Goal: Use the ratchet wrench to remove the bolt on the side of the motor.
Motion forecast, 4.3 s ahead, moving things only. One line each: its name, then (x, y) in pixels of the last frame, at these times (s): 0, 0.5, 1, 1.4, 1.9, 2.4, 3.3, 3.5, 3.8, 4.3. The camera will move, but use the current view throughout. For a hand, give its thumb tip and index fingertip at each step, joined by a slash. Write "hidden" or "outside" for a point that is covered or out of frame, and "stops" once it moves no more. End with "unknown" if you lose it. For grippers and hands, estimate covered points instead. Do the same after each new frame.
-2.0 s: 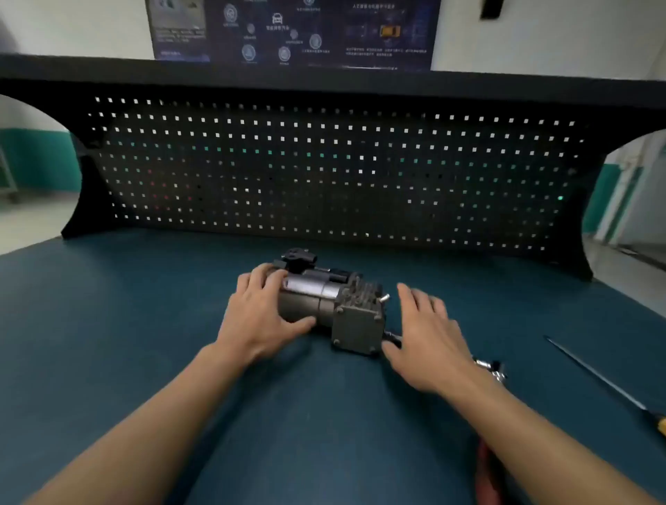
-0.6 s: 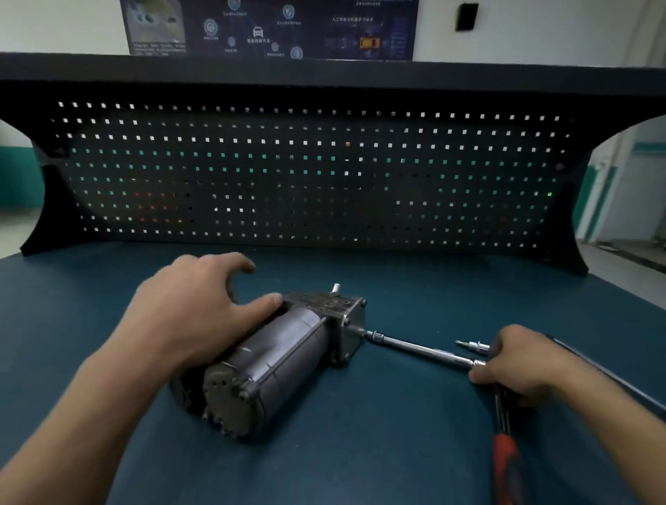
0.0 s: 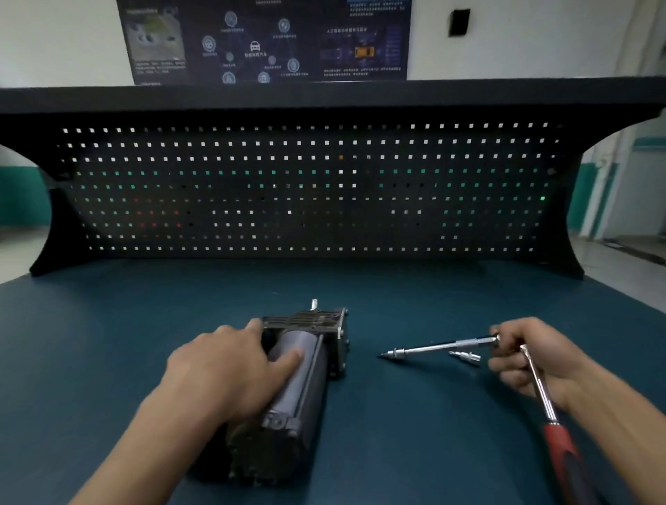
grey and black compressor motor: (283, 390) (278, 388) (283, 397) (281, 396) (278, 394) (280, 396) (281, 396) (281, 393) (280, 413) (283, 407)
red-handled ratchet wrench with extension bar: (531, 364) (579, 374) (545, 376) (561, 378) (556, 376) (548, 382) (568, 394) (585, 396) (597, 410) (584, 375)
left hand: (303, 344)/(265, 330) (341, 319)/(346, 299) (340, 356)/(356, 339) (349, 346)/(350, 338) (351, 347)/(357, 335) (354, 344)/(358, 336) (369, 342)/(366, 335) (366, 340)/(357, 340) (402, 355)/(400, 327) (412, 333)/(383, 344)
right hand: (500, 353)/(509, 336) (493, 337)/(490, 326) (478, 344)/(479, 335) (485, 340)/(486, 329) (481, 346)/(482, 331) (469, 338)/(479, 332) (467, 311)/(460, 323) (470, 298)/(461, 310) (469, 308)/(478, 318) (491, 316)/(488, 301)

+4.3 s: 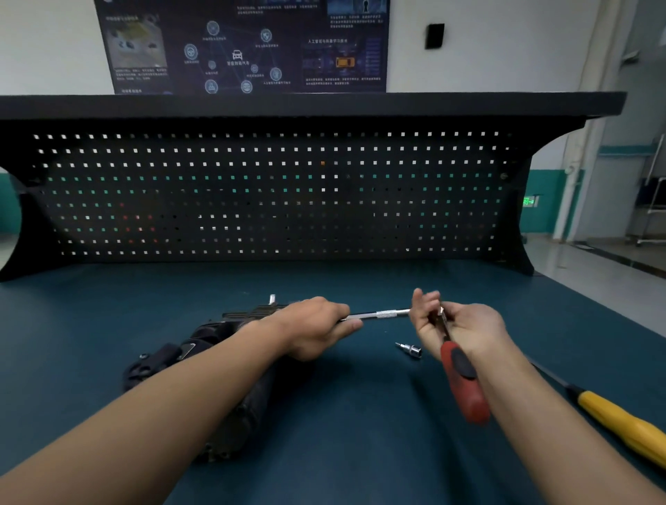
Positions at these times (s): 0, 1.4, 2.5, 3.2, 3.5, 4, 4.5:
grey and black compressor motor: (237, 390) (232, 379) (224, 388) stops
red-handled ratchet wrench with extension bar: (445, 330) (423, 286) (429, 310) (442, 324) (441, 330) (440, 305) (431, 302)
left hand: (360, 321)/(332, 331) (308, 332)/(303, 300) (293, 338)/(306, 309) (298, 337)/(313, 316) (312, 326)/(312, 330) (310, 330)/(305, 335) (310, 331)/(308, 335)
right hand: (431, 304)/(426, 290) (397, 286)/(398, 321) (404, 330)/(400, 339) (395, 312)/(396, 321) (395, 312)/(395, 320) (404, 285)/(396, 327) (401, 286)/(396, 334)

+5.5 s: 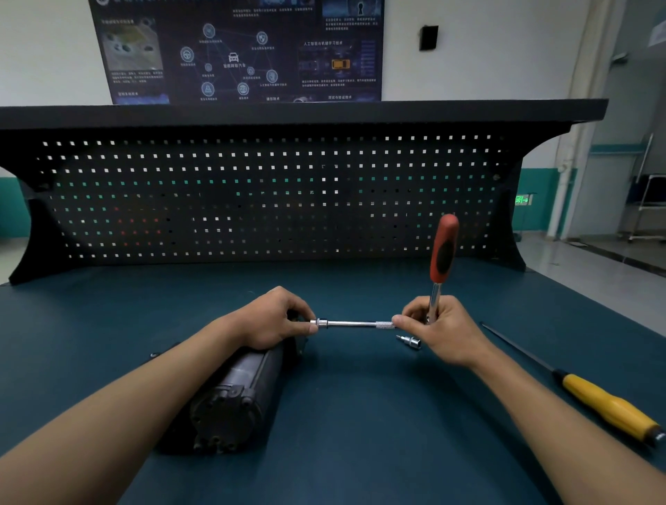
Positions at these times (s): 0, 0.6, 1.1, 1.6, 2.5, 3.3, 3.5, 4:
grey and black compressor motor: (237, 376) (224, 372) stops
red-handled ratchet wrench with extension bar: (434, 306) (437, 319) (438, 306) (434, 302) (425, 302) (430, 335) (427, 334) (425, 300)
left hand: (319, 327)/(316, 331) (383, 311)/(376, 316) (353, 309)/(359, 337) (356, 315)/(357, 340) (373, 310)/(363, 336) (370, 323)/(356, 337) stops
right hand: (391, 319)/(399, 326) (387, 321)/(395, 325) (393, 307)/(399, 331) (399, 296)/(398, 328) (388, 317)/(403, 331) (387, 341)/(385, 334) (389, 339)/(389, 331) (391, 302)/(391, 327)

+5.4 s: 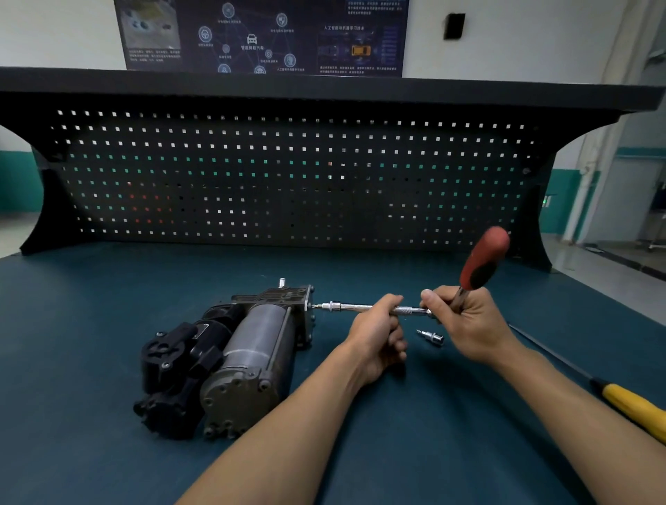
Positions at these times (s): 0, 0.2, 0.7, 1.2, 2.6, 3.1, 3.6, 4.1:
red-handled ratchet wrench with extension bar: (459, 299) (459, 302) (441, 285) (439, 297) (450, 289) (444, 313) (443, 282) (433, 300)
left hand: (405, 299)/(389, 327) (402, 304)/(387, 321) (398, 304)/(381, 322) (401, 302)/(385, 321) (400, 283)/(384, 324) (394, 292)/(380, 321) (395, 301)/(382, 317) (395, 301)/(382, 319)
right hand: (425, 289)/(436, 317) (421, 289)/(427, 316) (425, 266)/(413, 308) (421, 280)/(420, 311) (418, 284)/(428, 306) (413, 297)/(411, 305) (414, 273)/(411, 307) (409, 283)/(418, 309)

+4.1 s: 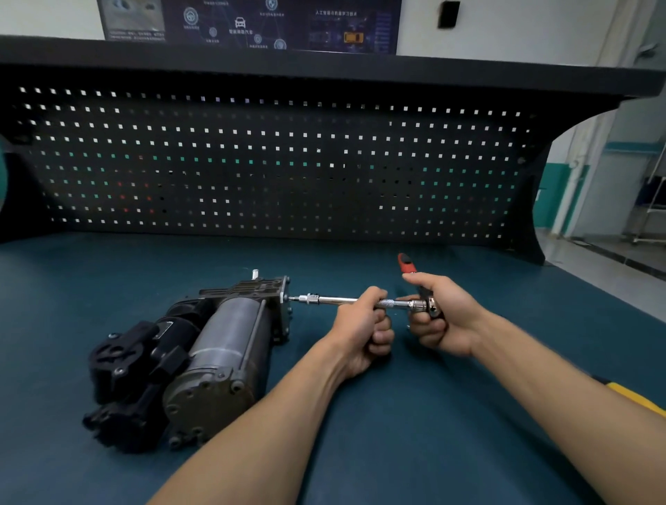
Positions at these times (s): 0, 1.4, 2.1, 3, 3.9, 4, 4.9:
red-handled ratchet wrench with extension bar: (426, 295) (443, 294) (442, 294) (427, 290) (442, 309) (442, 320) (433, 273)
left hand: (385, 295)/(371, 316) (385, 278)/(370, 319) (389, 294)/(379, 319) (390, 291)/(377, 318) (388, 277)/(374, 320) (389, 281)/(375, 321) (391, 291)/(377, 320)
right hand: (400, 276)/(409, 304) (398, 301)/(397, 303) (395, 287)/(394, 298) (410, 260)/(413, 301) (398, 292)/(400, 294) (397, 292)/(399, 291) (409, 253)/(396, 299)

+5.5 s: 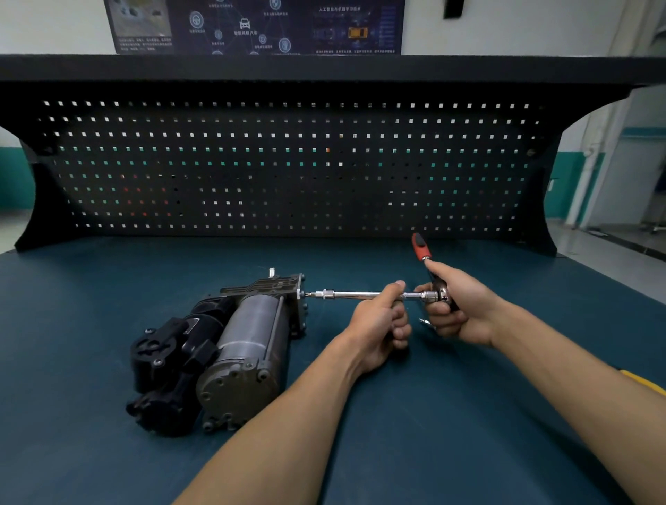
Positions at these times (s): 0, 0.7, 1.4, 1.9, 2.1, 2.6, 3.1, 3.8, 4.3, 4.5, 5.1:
red-handled ratchet wrench with extension bar: (437, 283) (444, 269) (452, 302) (448, 274) (439, 281) (439, 292) (436, 281) (446, 264) (455, 299) (456, 301) (449, 268)
left hand: (402, 285)/(390, 314) (404, 279)/(385, 313) (404, 283)/(390, 315) (404, 292)/(391, 313) (405, 290)/(392, 311) (406, 288)/(392, 310) (409, 284)/(399, 310) (407, 283)/(406, 296) stops
right hand: (422, 261)/(423, 295) (414, 278)/(427, 293) (414, 302)/(411, 301) (424, 264)/(413, 292) (438, 258)/(419, 296) (431, 275)/(438, 306) (433, 278)/(422, 286) (431, 284)/(424, 262) (434, 309)/(421, 291) (434, 313)/(422, 290) (433, 275)/(426, 282)

